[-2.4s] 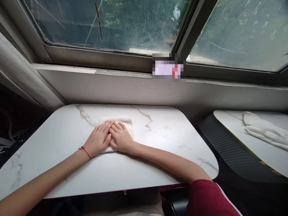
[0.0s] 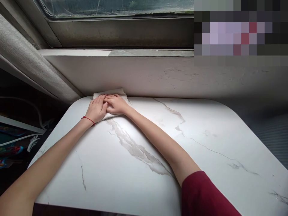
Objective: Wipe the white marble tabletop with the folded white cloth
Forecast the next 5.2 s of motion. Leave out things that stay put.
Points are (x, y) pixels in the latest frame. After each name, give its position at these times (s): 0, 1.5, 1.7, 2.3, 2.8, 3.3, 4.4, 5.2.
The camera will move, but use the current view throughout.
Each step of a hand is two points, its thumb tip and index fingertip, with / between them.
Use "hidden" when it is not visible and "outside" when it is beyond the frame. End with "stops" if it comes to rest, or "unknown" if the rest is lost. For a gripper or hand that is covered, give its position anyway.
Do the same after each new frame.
folded white cloth: (109, 103) (56, 172) (57, 161) (83, 116) (99, 109) (119, 106) (117, 139) (114, 115)
left hand: (106, 103)/(107, 96) (46, 185)/(48, 160) (52, 163)/(57, 144) (83, 117)/(84, 106) (97, 111)/(98, 101) (119, 108)/(119, 98) (113, 146)/(114, 127) (115, 120)/(114, 108)
right hand: (107, 107)/(103, 105) (42, 193)/(45, 174) (47, 175)/(49, 161) (80, 123)/(76, 117) (96, 116)/(93, 112) (118, 112)/(113, 109) (111, 150)/(106, 140) (114, 124)/(109, 119)

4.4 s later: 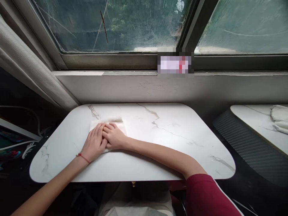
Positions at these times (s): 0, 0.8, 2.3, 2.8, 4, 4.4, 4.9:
folded white cloth: (108, 133) (107, 117) (122, 147) (132, 120) (142, 112) (157, 133) (165, 147)
left hand: (105, 137)/(106, 124) (107, 120)/(107, 112) (119, 156)/(122, 136) (130, 125)/(131, 113) (140, 116)/(141, 107) (155, 139)/(158, 124) (167, 154)/(167, 136)
right hand: (103, 142)/(100, 135) (106, 123)/(103, 120) (116, 161)/(112, 148) (128, 127)/(125, 121) (138, 118)/(135, 113) (151, 139)/(148, 130) (162, 156)/(156, 142)

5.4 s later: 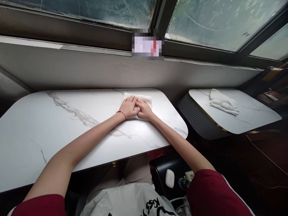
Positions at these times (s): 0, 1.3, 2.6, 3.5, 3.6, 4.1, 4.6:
folded white cloth: (137, 105) (135, 95) (169, 116) (156, 93) (156, 93) (157, 93) (160, 100)
left hand: (137, 107)/(138, 99) (135, 95)/(135, 90) (170, 121)/(170, 111) (156, 92)/(156, 87) (156, 91)/(156, 87) (158, 94)/(158, 90) (159, 102)/(160, 96)
right hand: (136, 111)/(131, 105) (135, 98)/(131, 96) (166, 120)/(161, 112) (155, 94)/(152, 91) (155, 94)/(152, 92) (156, 96)/(152, 93) (157, 103)/(154, 99)

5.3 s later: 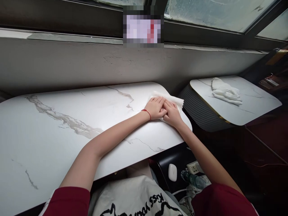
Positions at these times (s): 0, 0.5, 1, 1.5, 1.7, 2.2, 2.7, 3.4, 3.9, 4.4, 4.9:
folded white cloth: (165, 107) (168, 122) (141, 101) (132, 93) (132, 93) (132, 94) (134, 105) (136, 134) (127, 118) (117, 106) (107, 98)
left hand: (164, 110)/(166, 101) (168, 128)/(168, 114) (141, 105)/(143, 96) (131, 95)/(132, 88) (131, 95)/(132, 87) (130, 95)/(132, 88) (132, 109)/(134, 99) (137, 145)/(138, 126) (127, 124)/(128, 110) (116, 110)/(117, 99) (107, 100)/(107, 91)
right hand: (162, 111)/(158, 103) (164, 128)/(159, 116) (138, 106)/(134, 98) (130, 97)/(125, 92) (130, 97)/(125, 93) (129, 97)/(126, 94) (130, 109)/(127, 102) (133, 144)/(125, 129) (122, 123)/(118, 116) (112, 111)/(110, 106) (104, 102)/(101, 99)

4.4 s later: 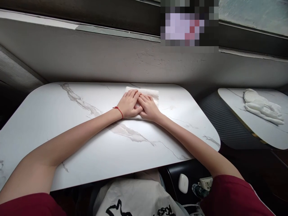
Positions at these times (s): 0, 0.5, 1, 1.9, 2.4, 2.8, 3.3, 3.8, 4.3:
folded white cloth: (141, 103) (131, 93) (129, 90) (130, 96) (140, 136) (134, 130) (111, 104) (99, 93) (97, 93)
left hand: (139, 107)/(141, 95) (131, 95)/(131, 86) (129, 92)/(129, 84) (129, 100)/(129, 89) (141, 146)/(139, 124) (135, 138)/(133, 118) (111, 109)/(109, 95) (98, 95)/(95, 85) (96, 96)/(93, 86)
right hand: (136, 107)/(133, 102) (128, 97)/(124, 93) (128, 94)/(123, 90) (126, 100)/(123, 95) (135, 146)/(129, 132) (128, 140)/(123, 129) (106, 112)/(100, 104) (95, 99)/(88, 93) (93, 100)/(89, 94)

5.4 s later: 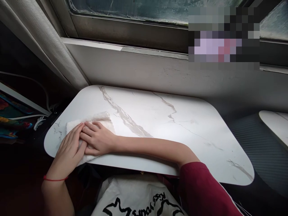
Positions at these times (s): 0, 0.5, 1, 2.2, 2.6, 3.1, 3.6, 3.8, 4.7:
folded white cloth: (90, 134) (90, 116) (102, 98) (119, 123) (139, 100) (142, 97) (144, 99) (151, 109) (175, 125)
left hand: (85, 137)/(86, 122) (89, 113)/(89, 103) (98, 97)/(101, 90) (118, 129)/(118, 113) (139, 103)/(138, 94) (142, 99)/(141, 91) (144, 101)/(144, 94) (152, 110)/(150, 103) (178, 129)/(175, 119)
right hand: (79, 150)/(80, 135) (84, 119)/(84, 112) (97, 101)/(95, 96) (114, 134)/(110, 124) (136, 107)/(132, 100) (140, 103)/(135, 96) (142, 105)/(138, 98) (149, 114)/(144, 105) (174, 132)/(168, 121)

